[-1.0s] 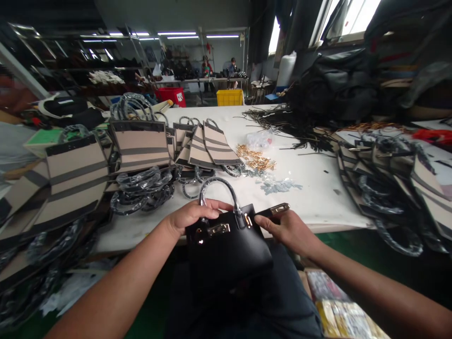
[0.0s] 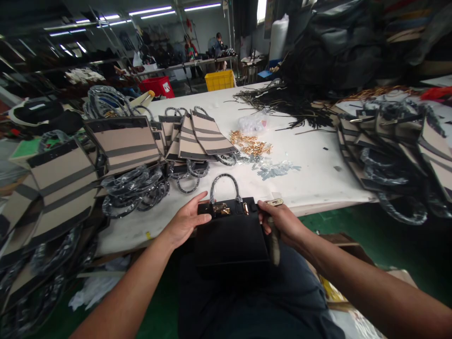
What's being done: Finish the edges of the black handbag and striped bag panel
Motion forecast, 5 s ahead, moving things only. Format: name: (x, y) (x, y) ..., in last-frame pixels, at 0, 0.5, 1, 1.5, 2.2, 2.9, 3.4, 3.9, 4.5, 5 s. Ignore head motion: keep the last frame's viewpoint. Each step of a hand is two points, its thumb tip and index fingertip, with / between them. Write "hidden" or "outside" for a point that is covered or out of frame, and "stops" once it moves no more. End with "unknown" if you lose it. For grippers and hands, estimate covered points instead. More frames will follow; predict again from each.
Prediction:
black handbag panel with striped beige lining: (231, 239) (232, 231) (232, 227) (233, 228) (242, 223) (235, 219) (235, 217) (233, 221) (228, 226) (227, 217)
tape-wrapped hand tool: (274, 247) (281, 231) hidden hidden hidden hidden hidden hidden hidden (261, 187)
left hand: (210, 213)/(208, 193) (250, 238)/(250, 214) (250, 232)/(249, 215) (245, 199)/(242, 197) (249, 198)/(245, 202) (245, 197)/(242, 200) (246, 198)/(244, 201) (226, 199)/(224, 188) (210, 207)/(209, 205) (210, 210)/(217, 207)
right hand: (257, 200)/(261, 216) (258, 197)/(258, 204) (238, 201)/(233, 193) (253, 192)/(254, 193) (257, 186)/(258, 194) (250, 204)/(253, 190) (250, 206)/(252, 191) (249, 208)/(254, 194) (249, 208)/(251, 196) (252, 166)/(258, 161)

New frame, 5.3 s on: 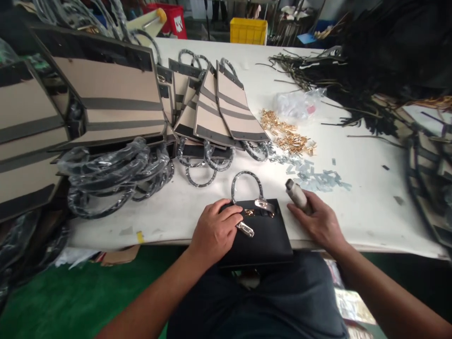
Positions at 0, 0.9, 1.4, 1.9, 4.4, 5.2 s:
black handbag panel with striped beige lining: (256, 234) (252, 233) (252, 236) (256, 237) hidden (330, 289)
tape-wrapped hand tool: (299, 198) (255, 185) (247, 186) (245, 191) hidden (300, 226)
right hand: (289, 202)/(292, 191) (260, 164)/(262, 167) (240, 156)/(250, 162) (232, 158)/(243, 164) unknown

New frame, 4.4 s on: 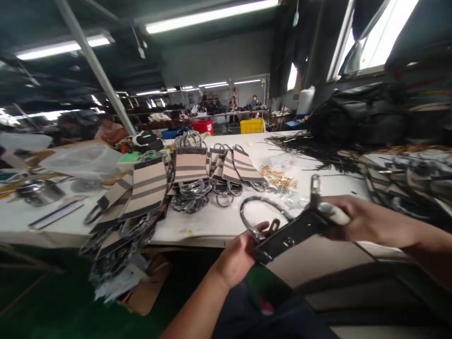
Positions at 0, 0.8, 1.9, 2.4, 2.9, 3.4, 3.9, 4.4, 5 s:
black handbag panel with striped beige lining: (332, 262) (298, 243) (303, 238) (304, 241) (303, 240) (305, 240) (301, 237) (304, 245) (300, 247)
tape-wrapped hand tool: (335, 214) (278, 212) (271, 221) (274, 217) (273, 210) (273, 212) (263, 216) (248, 217) (263, 217)
left hand: (241, 235)/(267, 227) (269, 241)/(268, 242) (271, 232)/(271, 237) (271, 233)/(272, 237) (270, 235)/(272, 239) (271, 233)/(272, 237) (268, 235)/(269, 239) (269, 240)/(266, 239) (268, 239)/(269, 242)
right hand: (323, 228)/(321, 218) (283, 219)/(273, 212) (273, 208)/(280, 222) (273, 205)/(281, 218) (274, 199)/(284, 212) (272, 201)/(280, 214) (254, 212)/(263, 223) (236, 219)/(246, 224) (259, 205)/(272, 216)

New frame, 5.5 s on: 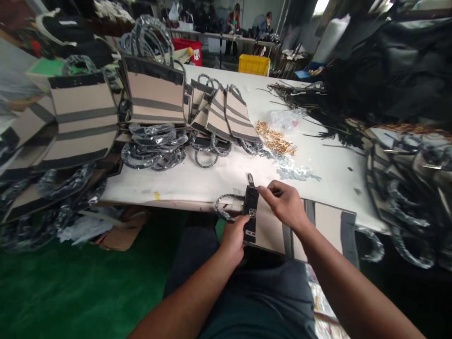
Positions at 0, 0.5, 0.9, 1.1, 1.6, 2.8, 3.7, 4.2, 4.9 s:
black handbag panel with striped beige lining: (298, 229) (300, 227) (302, 225) (300, 227) (299, 225) (293, 228) (278, 234) (285, 232) (293, 231)
tape-wrapped hand tool: (275, 193) (290, 207) (298, 215) (291, 211) (287, 212) hidden (284, 217) hidden hidden
small silver backing plate: hidden hidden hidden hidden hidden (282, 178) hidden hidden (254, 195)
left hand: (252, 215)/(251, 217) (230, 219)/(224, 201) (250, 210)/(255, 191) (246, 208)/(251, 190) (248, 209)/(251, 191) (252, 218)/(251, 194) (255, 225)/(252, 196) unknown
right hand: (257, 191)/(264, 200) (261, 195)/(258, 193) (261, 198)/(258, 200) (259, 198)/(256, 199) (257, 201)/(254, 199) (284, 177)/(282, 180) (247, 195)/(251, 203) unknown

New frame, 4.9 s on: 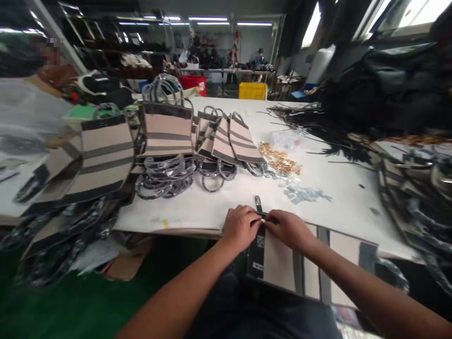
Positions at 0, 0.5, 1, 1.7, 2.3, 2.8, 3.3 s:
black handbag panel with striped beige lining: (309, 262) (301, 257) (299, 251) (304, 256) (292, 255) (291, 253) (289, 252)
tape-wrapped hand tool: hidden (285, 207) (272, 207) (276, 210) (269, 198) (264, 199) (262, 202)
left hand: (259, 221)/(260, 219) (260, 218)/(262, 218) (259, 218)/(261, 217) (262, 216)/(254, 218) (260, 215)/(255, 216) (259, 216)/(255, 214) (259, 216)/(252, 213)
right hand: (268, 222)/(266, 222) (290, 187)/(287, 187) (284, 186)/(287, 201) (266, 201)/(270, 214) (268, 186)/(275, 202) (254, 189)/(260, 203) (252, 194)/(261, 208)

